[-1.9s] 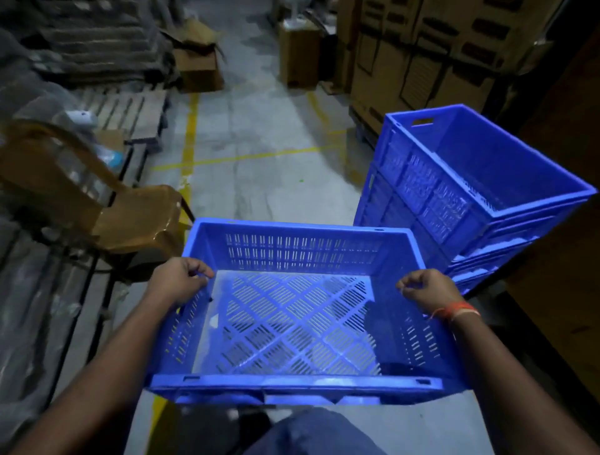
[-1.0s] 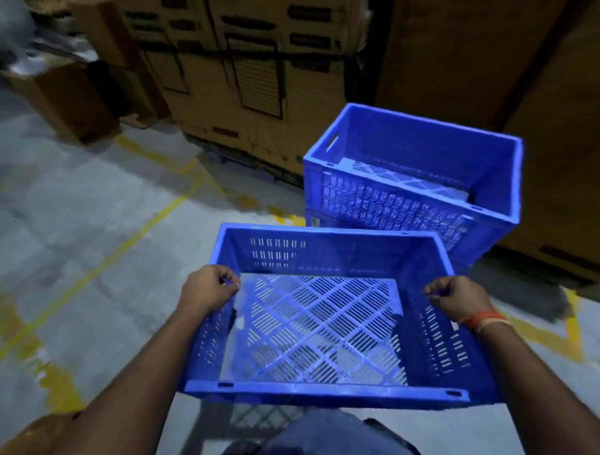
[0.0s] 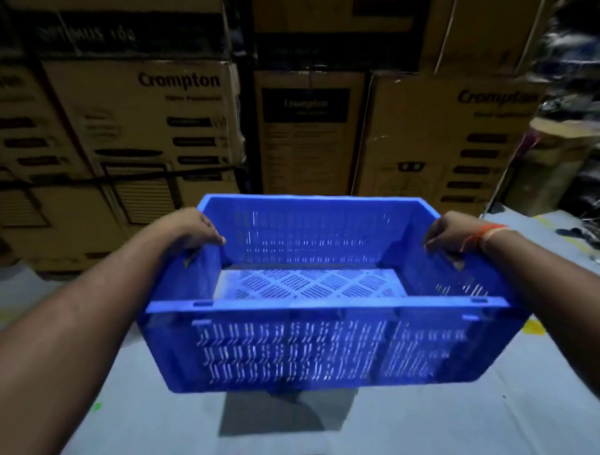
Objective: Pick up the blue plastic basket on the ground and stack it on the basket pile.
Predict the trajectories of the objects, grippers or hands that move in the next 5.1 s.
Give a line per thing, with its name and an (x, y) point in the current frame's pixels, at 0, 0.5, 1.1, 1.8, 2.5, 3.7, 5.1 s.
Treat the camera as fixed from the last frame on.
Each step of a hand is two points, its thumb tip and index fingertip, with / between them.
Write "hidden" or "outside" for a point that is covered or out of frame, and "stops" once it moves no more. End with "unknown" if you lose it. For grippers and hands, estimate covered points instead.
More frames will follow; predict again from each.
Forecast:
blue perforated plastic basket: (321, 289) (334, 207) (332, 197) (322, 199) (324, 202) stops
left hand: (220, 243)/(208, 248) (256, 180)/(256, 181) (265, 178)/(262, 179) (262, 183)/(257, 183) stops
right hand: (432, 249)/(431, 249) (409, 182)/(407, 183) (387, 175)/(384, 174) (387, 174)/(383, 174) (385, 182)/(385, 178) (392, 179)/(391, 179) (391, 187)/(389, 185)

